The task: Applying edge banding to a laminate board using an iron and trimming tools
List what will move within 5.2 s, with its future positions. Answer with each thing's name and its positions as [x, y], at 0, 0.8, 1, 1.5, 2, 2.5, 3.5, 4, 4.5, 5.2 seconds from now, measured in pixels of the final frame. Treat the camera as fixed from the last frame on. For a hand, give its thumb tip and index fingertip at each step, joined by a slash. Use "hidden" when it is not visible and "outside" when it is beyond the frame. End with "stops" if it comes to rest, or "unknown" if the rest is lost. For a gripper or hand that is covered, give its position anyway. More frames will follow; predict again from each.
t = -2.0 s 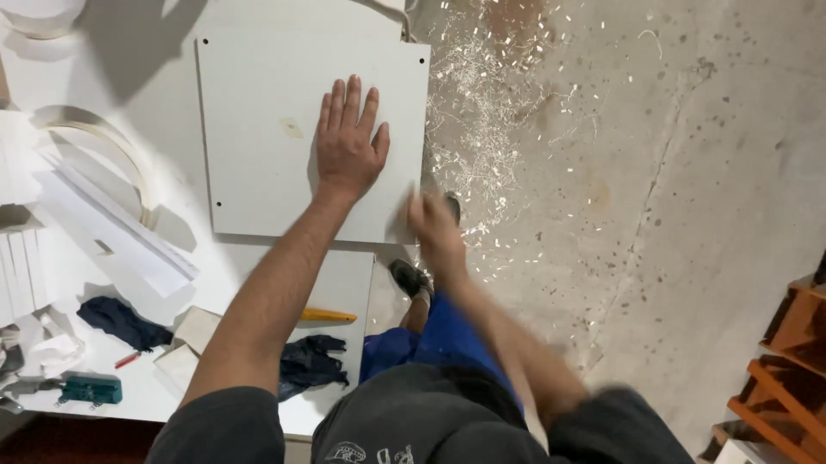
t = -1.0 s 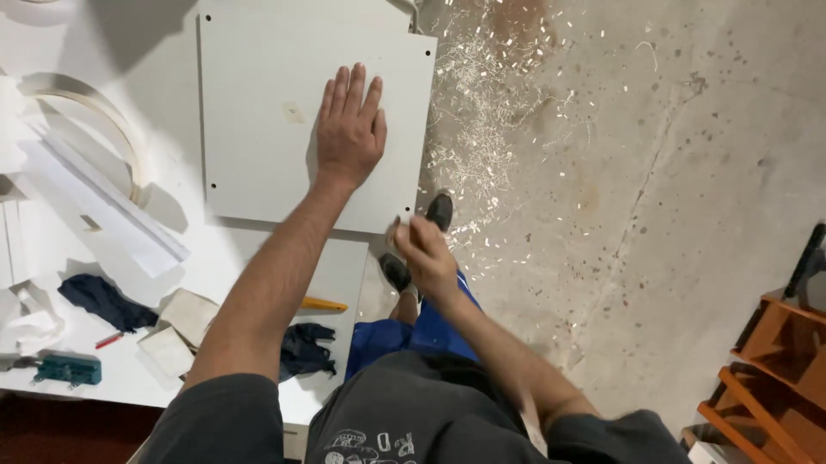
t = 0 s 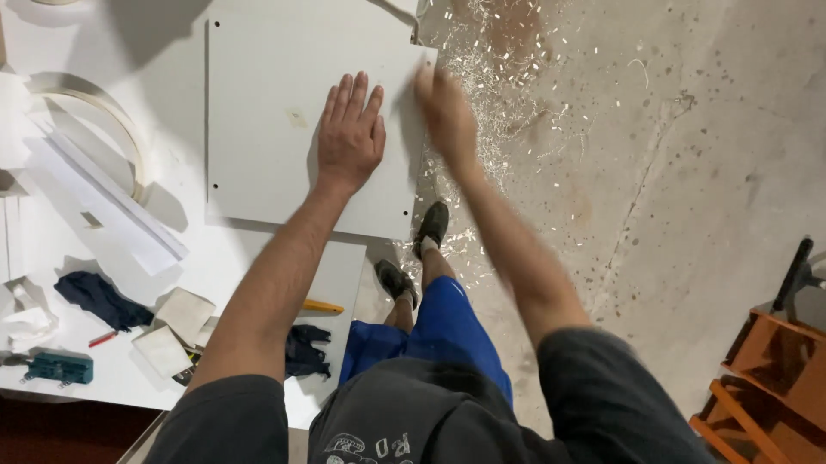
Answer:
brown sanding block: [425, 80] [345, 282] stops
yellow scraper: [321, 305] [321, 305] [321, 305] [321, 305] [321, 305] [321, 305] [416, 220] [411, 226] [331, 321] [331, 310]
right hand: [436, 98]/[429, 76] [346, 266]/[341, 248] [387, 169]/[380, 125] [404, 126]/[417, 117] [400, 236]/[402, 231] [341, 302]/[337, 282] [426, 223]/[410, 211] [415, 227]/[407, 217] [352, 312]/[337, 306] [407, 233]/[406, 224]

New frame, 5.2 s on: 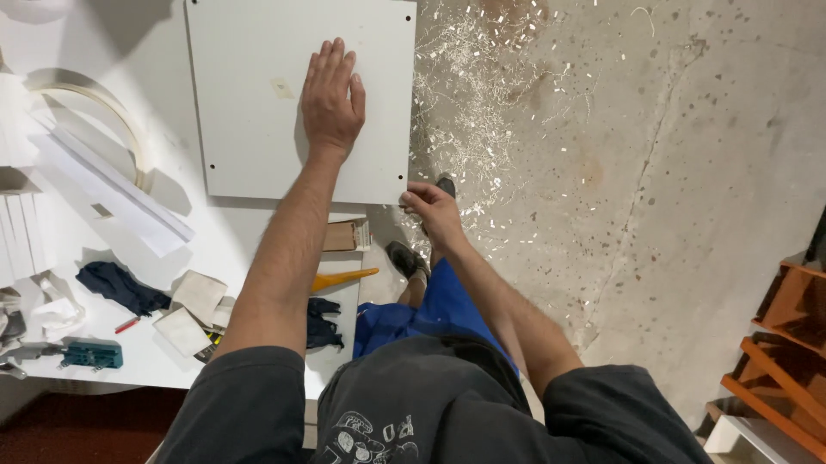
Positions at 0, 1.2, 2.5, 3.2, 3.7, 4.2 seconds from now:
brown sanding block: [342, 236] [405, 177] [332, 249] [340, 244] stops
right hand: [404, 196]/[402, 188] [409, 195]/[406, 182] [332, 257]/[323, 248] [395, 198]/[397, 189] [396, 157]/[404, 149] outside/[401, 16]

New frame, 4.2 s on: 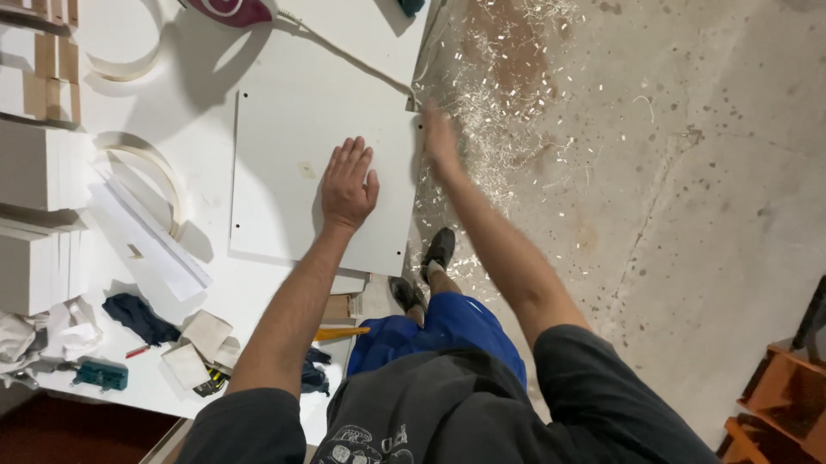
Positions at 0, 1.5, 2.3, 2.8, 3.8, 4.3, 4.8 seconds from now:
white laminate board: [325, 182] [321, 196] [334, 201] [330, 194] [243, 200] [244, 200] [243, 194]
left hand: [374, 170]/[371, 148] [386, 171]/[376, 149] [374, 269]/[366, 275] [353, 261]/[382, 262] [303, 245]/[292, 261] [301, 245]/[285, 266] [304, 279]/[269, 287]
right hand: [426, 104]/[414, 123] [514, 265]/[508, 276] [386, 126]/[380, 112] [350, 113]/[368, 98] [246, 116]/[251, 85] [251, 117]/[243, 75] [247, 86]/[215, 38]

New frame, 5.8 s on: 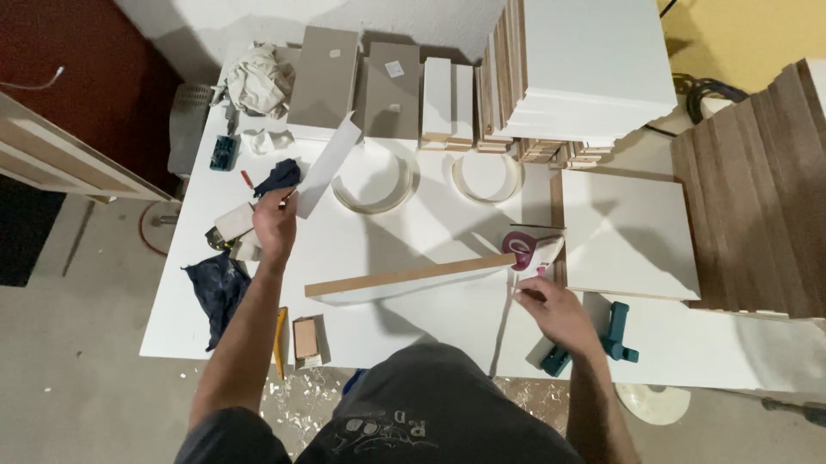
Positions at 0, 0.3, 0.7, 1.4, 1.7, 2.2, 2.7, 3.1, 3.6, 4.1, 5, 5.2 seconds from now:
folded printed paper: [327, 165] [403, 160] [439, 189] [471, 185] [494, 172] [499, 152] [469, 93] [476, 115] [480, 130] [506, 128] [677, 130] [633, 129]
white edge banding strip: hidden hidden hidden [383, 204] [389, 206] [397, 188] [458, 248] [458, 261] [453, 258] [451, 237] [591, 241] [556, 240]
left hand: [293, 191]/[293, 185] [338, 184]/[344, 183] [373, 186]/[379, 189] [348, 200]/[348, 201] [357, 208]/[354, 206] [367, 194]/[363, 191] [379, 262]/[379, 253] [366, 282]/[365, 268] [370, 279]/[367, 265] [351, 262]/[346, 248] [401, 304]/[368, 252] [259, 310]/[234, 304]
right hand: [516, 295]/[517, 284] [555, 212]/[536, 211] [527, 166]/[510, 177] [532, 206]/[532, 200] [535, 214]/[536, 200] [524, 209]/[533, 185] [533, 193]/[540, 149] [534, 210]/[559, 178] [536, 220]/[557, 191] [554, 219]/[586, 192] [676, 233]/[732, 214] [642, 234]/[693, 208]

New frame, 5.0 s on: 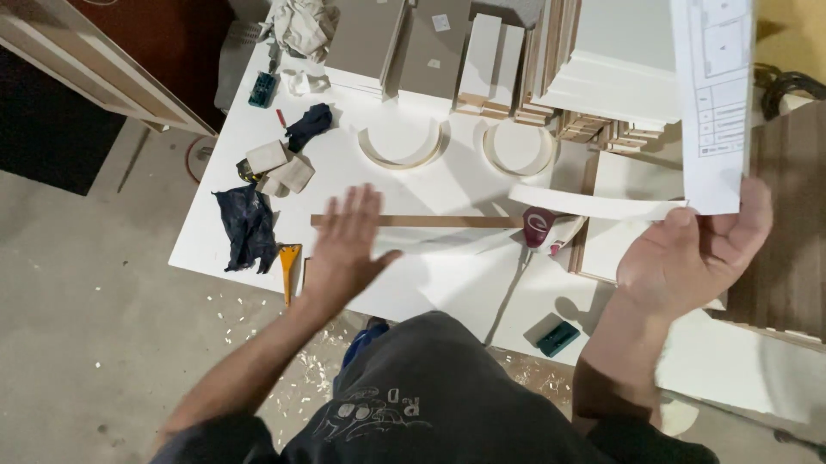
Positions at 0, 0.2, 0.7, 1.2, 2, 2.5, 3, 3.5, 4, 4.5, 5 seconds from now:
folded printed paper: [714, 97] [660, 88] [505, 64] [516, 148] [519, 135] [444, 227] [420, 228] [410, 225] [444, 223] stops
white edge banding strip: [596, 206] [557, 197] [464, 208] [427, 219] [420, 219] [349, 218] [344, 220] [329, 218] [315, 217] [322, 215] [326, 217]
left hand: [401, 250]/[374, 192] [270, 236]/[247, 225] [388, 241]/[370, 232] [325, 214]/[327, 206] [318, 216]/[318, 211] [321, 216]/[320, 212] [320, 218]/[319, 213] [371, 221]/[369, 210] [398, 228]/[400, 225] [446, 223]/[447, 226] [451, 225]/[450, 230]
right hand: [686, 207]/[752, 191] [646, 199]/[706, 176] [564, 192]/[620, 156] [530, 219]/[555, 193] [568, 209]/[583, 203] [528, 234]/[537, 212] [475, 229]/[473, 229] [454, 230]/[454, 232] [508, 232]/[505, 227] [516, 221]/[511, 213] [526, 212]/[531, 205]

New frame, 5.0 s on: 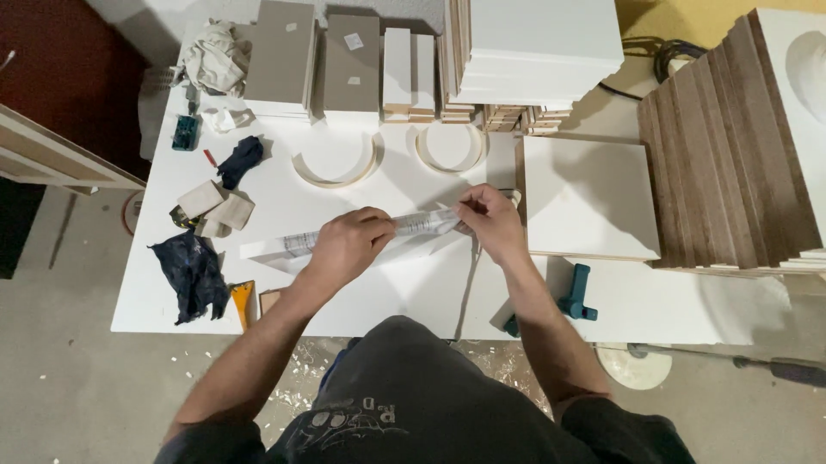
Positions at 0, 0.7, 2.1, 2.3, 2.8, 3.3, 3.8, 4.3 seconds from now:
white laminate board: [355, 253] [362, 248] [378, 244] [374, 243] [352, 253] [326, 261] [350, 255] [361, 249]
folded printed paper: [374, 229] [379, 228] [390, 223] [389, 224] [347, 234] stops
purple and white iron: [506, 201] [506, 201] [481, 204] [466, 204] [398, 215] [301, 238] [399, 216] [451, 211]
left hand: [388, 231]/[388, 236] [368, 234]/[371, 241] [371, 232]/[375, 234] [371, 232]/[378, 232] [249, 234]/[224, 217] [263, 242]/[256, 233] stops
right hand: [457, 206]/[461, 198] [489, 212]/[488, 197] [463, 188]/[497, 182] [449, 194]/[481, 186] [390, 204]/[425, 191] [296, 225]/[340, 208] [390, 201]/[427, 187] [437, 197]/[473, 188]

